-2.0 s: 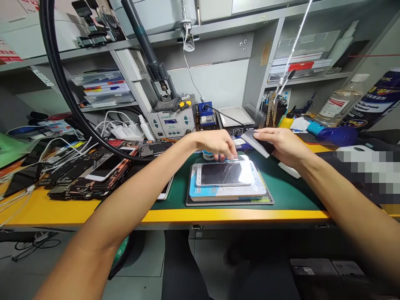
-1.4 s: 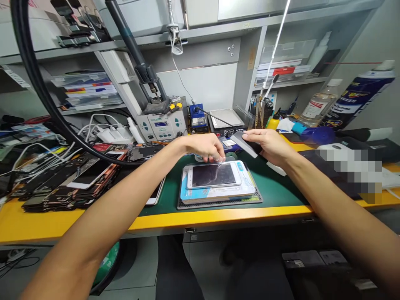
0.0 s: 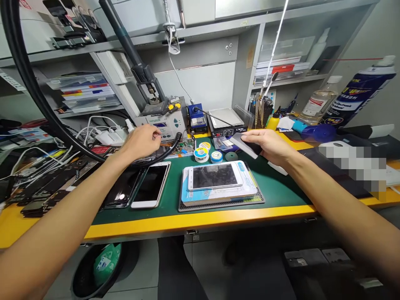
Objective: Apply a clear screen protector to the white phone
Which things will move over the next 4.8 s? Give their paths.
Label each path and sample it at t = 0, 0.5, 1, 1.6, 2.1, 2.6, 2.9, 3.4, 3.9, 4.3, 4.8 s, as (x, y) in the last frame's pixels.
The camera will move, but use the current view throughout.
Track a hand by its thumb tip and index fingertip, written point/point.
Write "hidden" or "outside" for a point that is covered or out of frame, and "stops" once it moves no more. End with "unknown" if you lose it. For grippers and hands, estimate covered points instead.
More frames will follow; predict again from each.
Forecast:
left hand: (164, 141)/(163, 140) (214, 188)/(217, 164) (212, 187)/(223, 157) (213, 182)/(221, 157) (213, 181)/(220, 155) (214, 182)/(221, 155) (214, 181)/(221, 155) (213, 181)/(219, 158) stops

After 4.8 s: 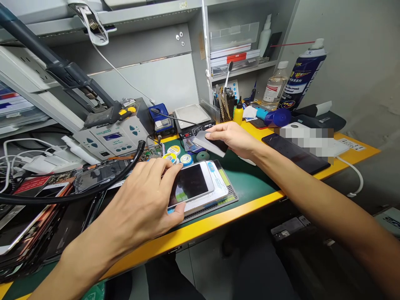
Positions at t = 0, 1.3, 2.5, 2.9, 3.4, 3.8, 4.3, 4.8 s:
black squeegee card with grey edge: (211, 143) (212, 144) (214, 141) (213, 144) (207, 142) (180, 188) (171, 191) (162, 188)
left hand: (178, 195)/(182, 166) (179, 198)/(185, 170) (154, 195)/(160, 177) (69, 288)/(74, 285) outside (213, 229)/(194, 198) (213, 228)/(192, 199) (211, 228)/(190, 202)
right hand: (205, 138)/(204, 138) (206, 139)/(204, 138) (209, 135)/(206, 136) (209, 139)/(205, 139) (205, 143)/(199, 140) (188, 191)/(180, 188) (174, 180)/(170, 177) (164, 183)/(162, 179)

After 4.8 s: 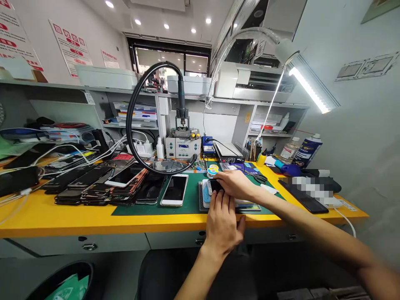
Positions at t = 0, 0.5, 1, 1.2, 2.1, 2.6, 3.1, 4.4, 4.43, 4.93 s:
black squeegee card with grey edge: (216, 183) (219, 183) (218, 172) (221, 181) (215, 185) (224, 176) (231, 180) (246, 168) (246, 167) (255, 152)
left hand: (245, 216)/(233, 196) (244, 215)/(235, 195) (242, 219)/(239, 202) (238, 220)/(234, 206) (230, 218)/(226, 206) (230, 219)/(230, 210) (225, 206)/(225, 193) (238, 212)/(241, 201) (235, 211)/(239, 202) (192, 199)/(192, 204)
right hand: (220, 180)/(215, 178) (219, 180)/(215, 181) (217, 175)/(214, 174) (216, 178)/(219, 178) (210, 185)/(209, 182) (221, 176)/(217, 175) (231, 182)/(224, 180) (246, 168)/(244, 167) (247, 166)/(245, 165) (255, 151)/(256, 149)

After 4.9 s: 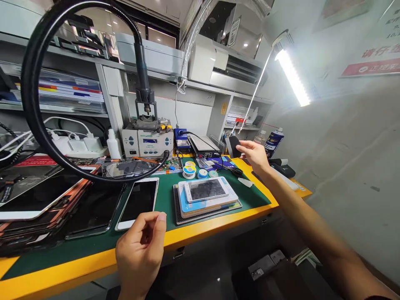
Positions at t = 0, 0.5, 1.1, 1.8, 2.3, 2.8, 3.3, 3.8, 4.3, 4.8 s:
black squeegee card with grey edge: (234, 147) (196, 157) (256, 146) (246, 155) stops
white cleaning wipe: (246, 182) (246, 182) (246, 182) (246, 182) (246, 182) (231, 166) (212, 161) (204, 164) (206, 165) (209, 164)
left hand: (166, 216)/(166, 222) (166, 217)/(166, 233) (168, 222)/(167, 233) unknown
right hand: (236, 146)/(235, 143) (198, 158)/(194, 154) (256, 139)/(258, 139) (240, 146)/(243, 144) (247, 176)/(251, 176) (239, 166)/(238, 168) (215, 158)/(211, 160) (214, 154)/(213, 162) (215, 161)/(214, 162) (213, 160)/(211, 163)

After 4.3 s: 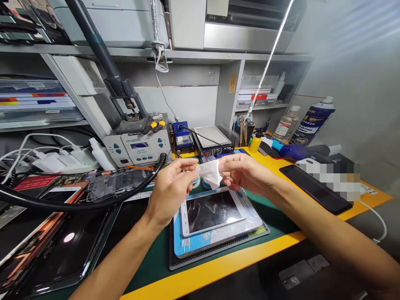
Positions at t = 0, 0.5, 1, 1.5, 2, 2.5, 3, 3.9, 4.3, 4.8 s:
white cleaning wipe: (210, 173) (214, 172) (208, 176) (199, 174) (195, 170) (198, 170) (205, 165) (208, 167) stops
left hand: (199, 171)/(197, 164) (208, 185)/(213, 176) (194, 166)/(197, 167) (189, 163)/(190, 163) (185, 158)/(189, 160) (186, 162)/(188, 161) (191, 162)/(188, 162) (185, 165)/(192, 164) (196, 163)/(191, 161) (196, 162)/(191, 161)
right hand: (220, 171)/(219, 172) (217, 169)/(215, 173) (226, 171)/(227, 174) (226, 176)/(210, 165) (215, 170)/(211, 166) (217, 163)/(217, 163) (227, 158)/(225, 156) (228, 157)/(224, 157) (227, 160)/(225, 159) (227, 161)/(225, 161)

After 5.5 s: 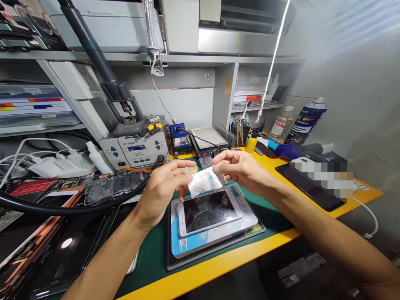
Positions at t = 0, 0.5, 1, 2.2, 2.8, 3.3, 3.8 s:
white cleaning wipe: (205, 181) (209, 200) (202, 176) (206, 178) (205, 178) (206, 175) (220, 208)
left hand: (196, 174)/(197, 165) (210, 190)/(207, 196) (203, 177)/(201, 166) (200, 172)/(202, 170) (198, 179)/(203, 177) (190, 182)/(199, 183) (177, 175)/(185, 169)
right hand: (213, 170)/(214, 164) (210, 175)/(206, 170) (206, 173)/(214, 180) (205, 181)/(213, 181) (215, 179)/(207, 172) (209, 174)/(210, 175) (236, 240)/(221, 211)

